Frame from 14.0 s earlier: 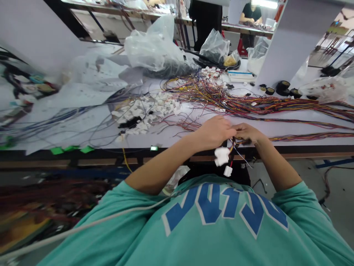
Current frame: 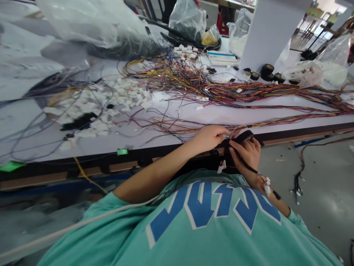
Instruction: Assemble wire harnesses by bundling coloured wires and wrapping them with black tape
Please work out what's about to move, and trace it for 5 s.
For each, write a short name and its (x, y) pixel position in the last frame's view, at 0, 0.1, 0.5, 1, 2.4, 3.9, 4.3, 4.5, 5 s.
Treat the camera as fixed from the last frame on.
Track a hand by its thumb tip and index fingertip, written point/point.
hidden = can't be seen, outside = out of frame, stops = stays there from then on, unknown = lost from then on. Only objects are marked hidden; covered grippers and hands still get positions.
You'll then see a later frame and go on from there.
black tape roll: (244, 137) (243, 141) (248, 143) (251, 137) (247, 134) (248, 134) (249, 128) (248, 126) (248, 124)
coloured wire harness with white connectors: (229, 140) (228, 141) (231, 145) (239, 140) (239, 136) (240, 133) (239, 130) (235, 129) (234, 126)
left hand: (222, 137)/(231, 136) (223, 139)/(230, 139) (224, 146)/(223, 149) (234, 135)/(236, 139) (238, 140)/(236, 141) (238, 137)/(233, 136) (235, 131)/(230, 131) (228, 126)/(231, 128) (224, 127)/(225, 122)
right hand: (232, 148)/(228, 143) (229, 153)/(226, 146) (235, 154)/(232, 148) (246, 144)/(241, 143) (245, 137)/(242, 136) (247, 133)/(243, 131) (245, 132)/(241, 130) (238, 133)/(235, 131) (240, 131)/(235, 129)

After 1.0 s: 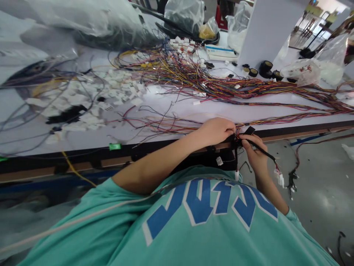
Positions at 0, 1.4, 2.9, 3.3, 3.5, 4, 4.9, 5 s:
black tape roll: (248, 134) (244, 131) (246, 130) (247, 125) (245, 122) (246, 121) (243, 118) (243, 118)
coloured wire harness with white connectors: (236, 137) (237, 133) (237, 130) (236, 127) (233, 125) (231, 122) (228, 119) (229, 119)
left hand: (232, 131)/(233, 136) (235, 136)/(234, 137) (236, 133)/(231, 132) (233, 127)/(228, 127) (226, 122)/(229, 124) (222, 123)/(222, 118) (204, 113)/(198, 121) (199, 110)/(196, 120)
right hand: (243, 140)/(238, 140) (242, 134)/(239, 132) (244, 130)/(241, 128) (243, 128)/(239, 127) (236, 129)/(232, 127) (237, 127)/(232, 125) (235, 121)/(231, 121) (235, 121)/(231, 121)

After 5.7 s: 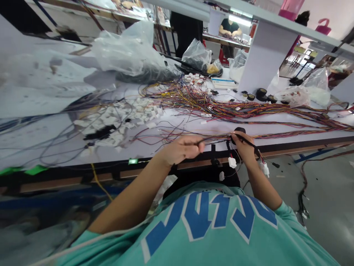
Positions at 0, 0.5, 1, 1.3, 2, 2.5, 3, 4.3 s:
black tape roll: (240, 134) (240, 134) (235, 132) (232, 130) (223, 128) (216, 127) hidden (211, 141)
coloured wire harness with white connectors: (230, 137) (230, 138) (228, 136) (224, 135) (221, 139) (223, 136) (224, 133) (222, 136)
left hand: (204, 149)/(200, 151) (193, 143)/(192, 148) (162, 136)/(164, 141) (222, 137)/(219, 133) (218, 138)/(215, 141) (222, 136)/(220, 140) (226, 131)/(222, 133) (226, 136)/(221, 136)
right hand: (232, 134)/(229, 134) (233, 134)/(230, 135) (230, 134)/(227, 134) (223, 135)/(220, 129) (225, 138)/(221, 135) (220, 134)/(217, 137) (224, 138)/(220, 137) (223, 143)/(220, 143)

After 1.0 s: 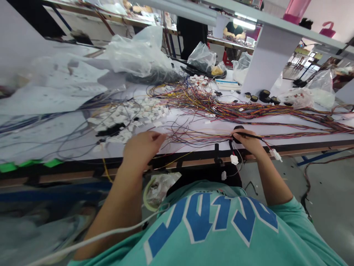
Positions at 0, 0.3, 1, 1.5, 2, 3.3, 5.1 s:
black tape roll: (238, 132) (236, 130) (227, 128) (220, 127) hidden (215, 141) (230, 124)
coloured wire harness with white connectors: (232, 136) (228, 134) (225, 139) (226, 136) (227, 133) (226, 136) (224, 134)
left hand: (169, 134)/(170, 139) (225, 136)/(222, 132) (221, 137)/(219, 140) (226, 136)/(224, 140) (229, 131)/(226, 133) (229, 136)/(225, 136) (226, 135)/(226, 138)
right hand: (234, 134)/(230, 134) (227, 135)/(223, 129) (228, 138)/(224, 135) (224, 134)/(220, 137) (227, 138)/(223, 137) (226, 143)/(223, 143) (227, 131)/(222, 131)

